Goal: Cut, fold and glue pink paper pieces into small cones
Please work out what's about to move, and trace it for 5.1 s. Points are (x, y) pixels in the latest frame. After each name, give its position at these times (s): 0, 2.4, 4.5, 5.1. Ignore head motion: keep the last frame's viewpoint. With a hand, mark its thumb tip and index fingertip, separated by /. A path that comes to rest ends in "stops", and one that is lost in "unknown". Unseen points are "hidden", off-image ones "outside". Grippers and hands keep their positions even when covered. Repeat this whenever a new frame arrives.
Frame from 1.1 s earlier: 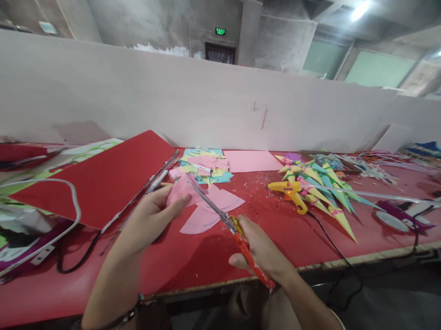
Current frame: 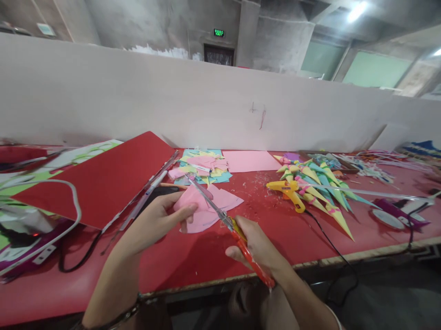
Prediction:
red and yellow scissors: (229, 225) (231, 220) (248, 194) (233, 171)
fan-shaped pink paper piece: (217, 202) (217, 202) (205, 200) (195, 192)
narrow pink paper cone: (189, 201) hidden (147, 206) (147, 206)
left hand: (198, 206)/(189, 218) (198, 151)/(196, 149) (204, 209)/(206, 203) (187, 193)/(186, 194)
right hand: (218, 251)/(240, 239) (233, 229)/(240, 220) (247, 203)/(253, 195) (233, 179)/(237, 177)

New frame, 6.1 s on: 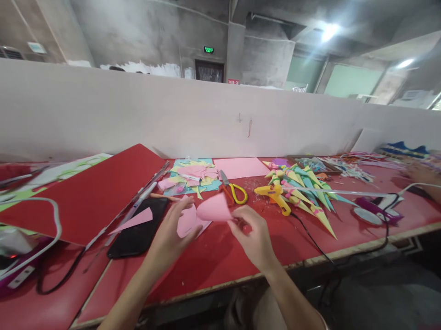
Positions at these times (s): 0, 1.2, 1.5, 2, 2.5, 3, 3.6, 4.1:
fan-shaped pink paper piece: (215, 210) (221, 254) (223, 247) (221, 248) stops
left hand: (198, 223)/(196, 201) (204, 276)/(220, 264) (216, 262)/(219, 260) (216, 261)/(217, 258) (216, 260)/(216, 257) (219, 263)/(217, 264) (218, 258)/(205, 271) (205, 259)/(212, 242)
right hand: (232, 221)/(227, 222) (239, 270)/(233, 268) (239, 264)/(234, 267) (240, 258)/(239, 265) (251, 258)/(242, 259) (238, 259)/(236, 263) (242, 257)/(242, 262) (248, 258)/(244, 259)

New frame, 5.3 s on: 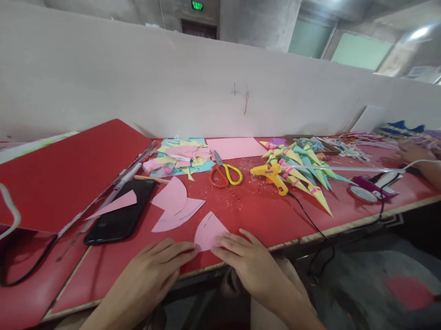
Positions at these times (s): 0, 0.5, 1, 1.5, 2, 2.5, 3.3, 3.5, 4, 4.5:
fan-shaped pink paper piece: (210, 232) (214, 234) (222, 236) (224, 245) (221, 243) (223, 245) (221, 246) (222, 246) (223, 244) (224, 240)
left hand: (176, 264)/(198, 254) (176, 268)/(198, 253) (203, 259)/(216, 246) (209, 265)/(218, 256) (210, 255)/(207, 266) (204, 256)/(192, 269) (200, 257)/(191, 273) (199, 254)/(193, 270) (190, 262)/(210, 258) (205, 274)/(215, 254)
right hand: (228, 259)/(207, 253) (260, 245)/(243, 243) (230, 256)/(220, 247) (231, 260)/(223, 250) (227, 253)/(228, 257) (226, 245)/(232, 250) (224, 253)/(228, 257) (228, 246)/(230, 248) (228, 244)/(230, 248) (228, 240)/(227, 240)

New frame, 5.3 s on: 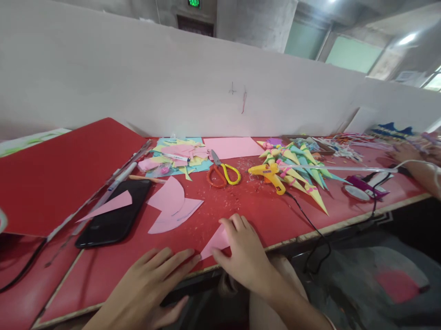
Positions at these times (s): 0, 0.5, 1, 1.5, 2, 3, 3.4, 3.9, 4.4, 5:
yellow hot glue gun: (269, 172) (269, 172) (269, 172) (269, 172) (269, 172) (269, 172) (269, 172) (268, 172) (275, 175) (247, 211)
fan-shaped pink paper piece: (217, 241) (220, 238) (220, 239) (224, 236) (222, 238) (225, 240) (222, 236) (217, 225) (216, 223) (215, 221)
left hand: (181, 289)/(201, 264) (181, 284)/(201, 260) (184, 274)/(202, 261) (212, 247)/(221, 242) (210, 251)/(222, 227) (217, 279)/(228, 240) (225, 281)/(225, 232) (209, 270)/(220, 228) (207, 274)/(218, 229) (207, 276)/(219, 230)
right hand: (216, 246)/(218, 224) (224, 244)/(222, 223) (241, 236)/(232, 224) (240, 232)/(228, 223) (233, 241)/(228, 230) (242, 241)/(233, 239) (267, 209)/(261, 209) (270, 184)/(271, 176) (269, 188)/(276, 182) (253, 223)/(255, 213)

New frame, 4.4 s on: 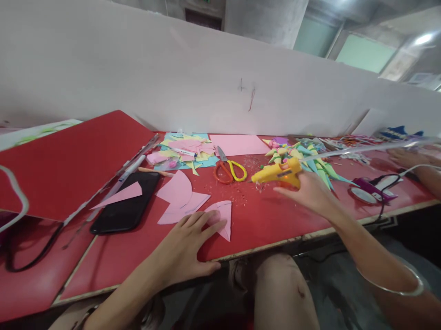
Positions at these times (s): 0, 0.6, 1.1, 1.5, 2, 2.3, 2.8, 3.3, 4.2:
yellow hot glue gun: (283, 172) (253, 207) (252, 208) (253, 206) (252, 200) (252, 195) (253, 187) (253, 184) (254, 183)
right hand: (276, 185)/(283, 180) (259, 219)/(261, 209) (262, 218)/(261, 211) (265, 215)/(265, 211) (264, 210)/(263, 205) (263, 205)/(263, 201) (263, 195)/(263, 192) (263, 194)/(262, 189) (263, 193)/(263, 188)

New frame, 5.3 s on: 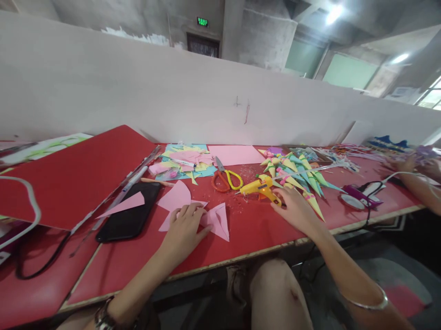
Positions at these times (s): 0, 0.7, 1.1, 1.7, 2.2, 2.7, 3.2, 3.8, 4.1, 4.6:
fan-shaped pink paper piece: (217, 221) (210, 206) (210, 207) (204, 208) (209, 214) (209, 218) (210, 211) stops
left hand: (207, 223)/(207, 215) (199, 211)/(197, 205) (201, 211)/(199, 197) (197, 206)/(193, 208) (200, 209)/(197, 215) (198, 209)/(203, 224) (205, 217)/(207, 221) (198, 211)/(205, 222) (190, 210)/(200, 226) (194, 212)/(199, 222)
right hand: (273, 203)/(272, 195) (268, 192)/(268, 195) (272, 195)/(270, 189) (273, 196)/(272, 189) (227, 215)/(220, 210) (209, 216)/(205, 215) (212, 211)/(212, 213) (217, 205)/(215, 214) (221, 203)/(216, 217) (218, 210)/(215, 216)

